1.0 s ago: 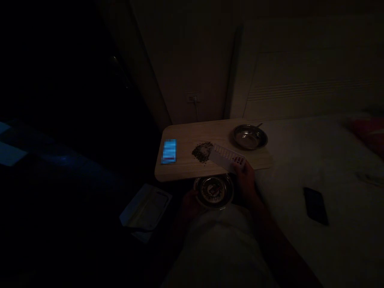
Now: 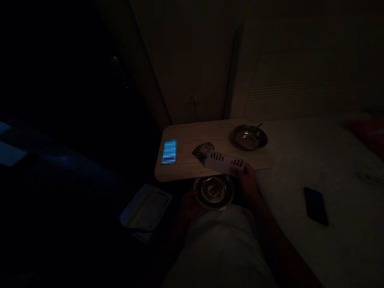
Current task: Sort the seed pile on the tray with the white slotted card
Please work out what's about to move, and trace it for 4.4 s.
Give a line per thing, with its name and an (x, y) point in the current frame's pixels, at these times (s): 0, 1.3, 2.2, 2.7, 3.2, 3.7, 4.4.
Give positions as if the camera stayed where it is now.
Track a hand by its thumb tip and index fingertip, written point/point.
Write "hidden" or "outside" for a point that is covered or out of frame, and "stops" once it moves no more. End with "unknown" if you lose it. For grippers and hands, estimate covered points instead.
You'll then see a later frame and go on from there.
white slotted card: hidden (232, 158) (226, 160) (224, 163) (222, 163) (222, 165) (221, 167)

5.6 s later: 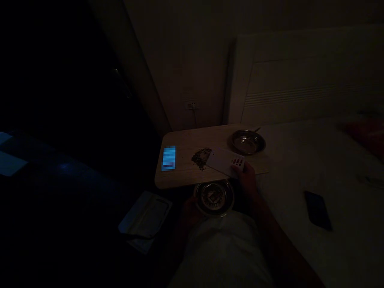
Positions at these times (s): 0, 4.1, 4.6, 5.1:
white slotted card: (226, 162) (240, 160) (238, 155) (234, 153)
left hand: (200, 198)/(203, 192) (203, 206)/(202, 189) stops
right hand: (233, 166)/(234, 164) (247, 167)/(249, 163) (245, 161)/(247, 157) (240, 158)/(241, 152)

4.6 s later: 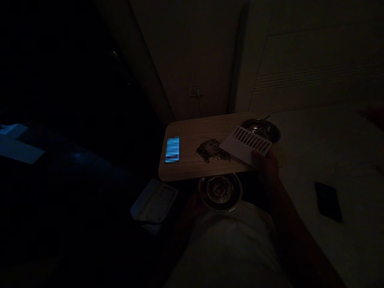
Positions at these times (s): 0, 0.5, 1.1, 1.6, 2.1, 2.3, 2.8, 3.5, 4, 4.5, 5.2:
white slotted card: (245, 146) (241, 143) (232, 145) (221, 146) (220, 144) (221, 146) (228, 147) (224, 153) (228, 155) stops
right hand: (253, 152)/(256, 147) (249, 148)/(250, 142) (239, 149)/(239, 143) (230, 148)/(229, 143) (227, 147)/(225, 142) (230, 148)/(228, 143) (235, 152)/(235, 147) (234, 156)/(233, 151) (237, 160)/(239, 156) (242, 161)/(242, 158) (241, 159)/(242, 155)

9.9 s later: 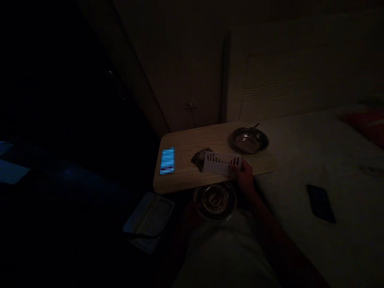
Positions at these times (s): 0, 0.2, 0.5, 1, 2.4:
white slotted card: (223, 164) (223, 164) (221, 167) (219, 167) (217, 169)

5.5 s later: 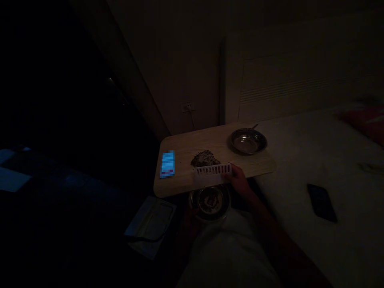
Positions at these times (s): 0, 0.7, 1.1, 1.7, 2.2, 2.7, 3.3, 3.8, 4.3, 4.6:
white slotted card: (212, 174) (229, 167) (228, 167) (228, 168) (228, 168) (226, 170) (225, 176) (226, 171) (229, 170) (230, 171)
right hand: (223, 173)/(223, 170) (238, 168)/(238, 164) (237, 169)/(238, 164) (236, 169)/(237, 166) (236, 170)/(237, 167) (234, 172)/(235, 168) (235, 173)/(235, 170) (237, 172)/(238, 168) stops

